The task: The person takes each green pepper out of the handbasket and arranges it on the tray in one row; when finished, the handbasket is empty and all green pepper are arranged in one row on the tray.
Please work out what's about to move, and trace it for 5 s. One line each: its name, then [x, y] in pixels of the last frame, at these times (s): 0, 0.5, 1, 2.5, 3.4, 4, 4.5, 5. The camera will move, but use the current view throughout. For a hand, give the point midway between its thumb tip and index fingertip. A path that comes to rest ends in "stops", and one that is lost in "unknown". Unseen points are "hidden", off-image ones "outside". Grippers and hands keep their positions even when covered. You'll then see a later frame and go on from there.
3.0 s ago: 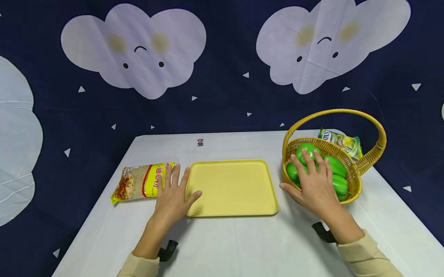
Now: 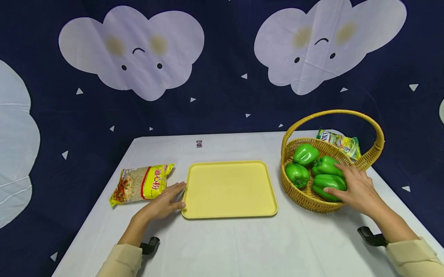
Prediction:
green bell pepper: [329, 187] [329, 188] [328, 188] [327, 188] [308, 177] [281, 173] [257, 173] [240, 173]
right hand: [331, 177] [331, 181] [330, 182] [330, 183] [310, 170] [283, 164] [261, 167] [242, 167]

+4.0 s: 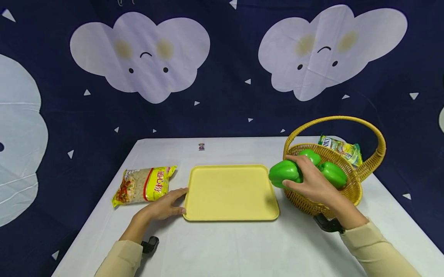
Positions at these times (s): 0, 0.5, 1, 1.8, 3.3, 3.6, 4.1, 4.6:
green bell pepper: [285, 174] [262, 174] [245, 174] [223, 179] [201, 186] stops
right hand: [285, 168] [263, 171] [244, 171] [220, 175] [199, 185] [196, 186] [197, 185] [202, 187]

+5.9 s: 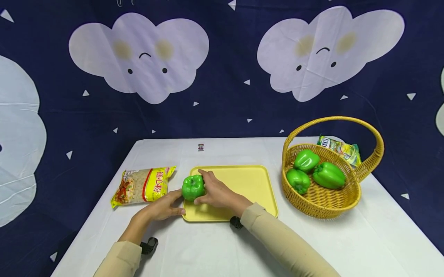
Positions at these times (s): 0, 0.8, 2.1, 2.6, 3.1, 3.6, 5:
right hand: [196, 186] [215, 173] [296, 160] [313, 154] [321, 155] [323, 154] [319, 168]

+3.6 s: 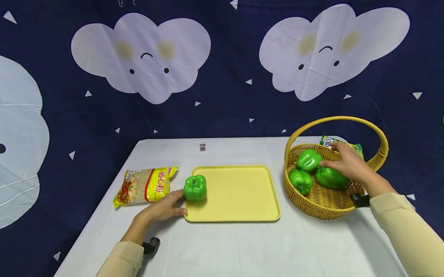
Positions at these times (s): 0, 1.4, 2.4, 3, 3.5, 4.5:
green bell pepper: [332, 177] [332, 176] [329, 170] [324, 166] [312, 166] [275, 178]
right hand: [326, 154] [322, 168] [323, 162] [320, 158] [310, 160] [275, 174]

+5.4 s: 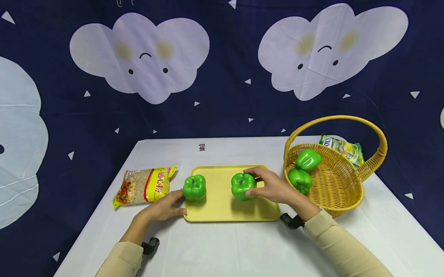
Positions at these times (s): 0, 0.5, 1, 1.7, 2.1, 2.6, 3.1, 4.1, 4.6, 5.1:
green bell pepper: [243, 186] [234, 187] [226, 187] [220, 187] stops
right hand: [245, 183] [236, 185] [229, 184] [223, 183] [220, 183] [221, 182] [226, 179] [268, 168] [285, 165] [299, 156]

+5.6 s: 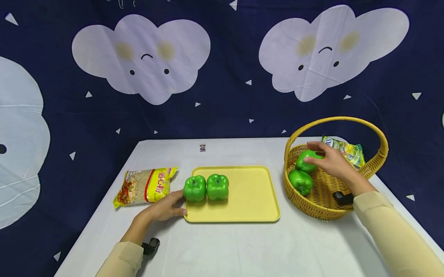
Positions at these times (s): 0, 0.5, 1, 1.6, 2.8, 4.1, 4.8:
right hand: [307, 151] [307, 151] [309, 153] [309, 156] [306, 162] [310, 151] [310, 159]

